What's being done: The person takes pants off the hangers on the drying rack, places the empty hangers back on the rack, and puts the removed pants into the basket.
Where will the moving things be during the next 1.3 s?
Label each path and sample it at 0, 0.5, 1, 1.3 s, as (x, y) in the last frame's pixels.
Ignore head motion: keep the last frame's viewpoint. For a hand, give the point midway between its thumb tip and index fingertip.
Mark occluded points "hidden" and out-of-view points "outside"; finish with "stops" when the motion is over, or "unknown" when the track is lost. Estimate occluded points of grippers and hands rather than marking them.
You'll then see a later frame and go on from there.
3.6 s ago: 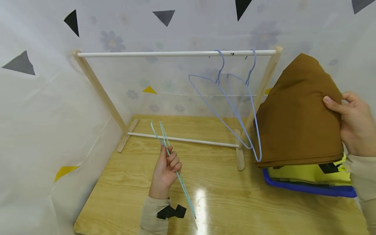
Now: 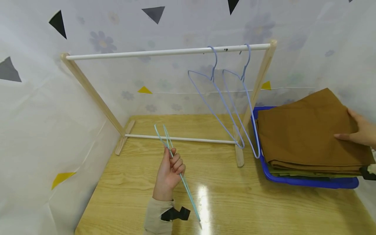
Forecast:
right hand: (344, 120) (340, 126) (337, 130) unknown

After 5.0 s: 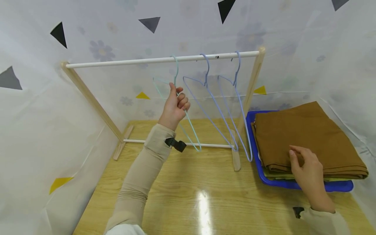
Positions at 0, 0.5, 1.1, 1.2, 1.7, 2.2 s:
left hand: (176, 86) (177, 87) (180, 92) (180, 94) (177, 102) unknown
right hand: (293, 151) (290, 153) (286, 154) (286, 154) (283, 156) unknown

